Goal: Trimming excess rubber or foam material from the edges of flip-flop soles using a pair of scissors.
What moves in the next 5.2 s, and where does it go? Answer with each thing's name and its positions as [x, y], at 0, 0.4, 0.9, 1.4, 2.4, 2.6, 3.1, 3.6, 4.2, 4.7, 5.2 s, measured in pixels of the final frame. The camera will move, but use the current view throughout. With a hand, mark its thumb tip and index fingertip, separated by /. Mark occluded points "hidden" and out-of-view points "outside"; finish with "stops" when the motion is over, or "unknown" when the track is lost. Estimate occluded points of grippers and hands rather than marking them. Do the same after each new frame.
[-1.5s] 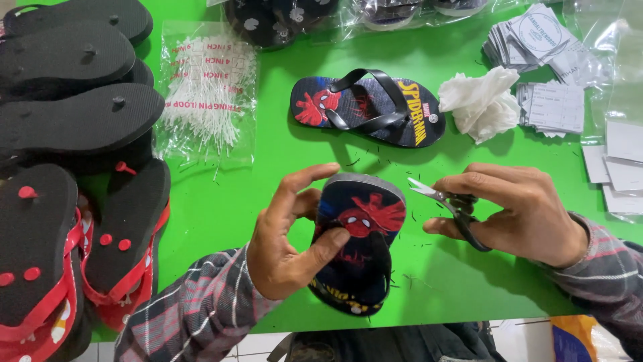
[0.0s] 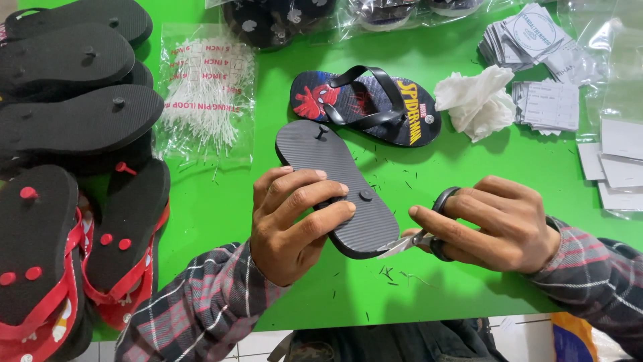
left hand: [327, 220]/[351, 210] [328, 219]/[352, 211] [327, 218]/[351, 212] [330, 217]/[352, 214] [330, 217]/[354, 212] [330, 215]/[354, 212] [330, 215]/[354, 212] [333, 214]/[355, 211] [341, 214]/[354, 209] stops
right hand: [425, 233]/[413, 209] [417, 237]/[411, 207] [419, 239]/[412, 210] [408, 243]/[408, 210] [412, 241]/[410, 210] [420, 237]/[411, 210] [424, 232]/[413, 210] [403, 248]/[410, 211] [399, 246]/[410, 210] stops

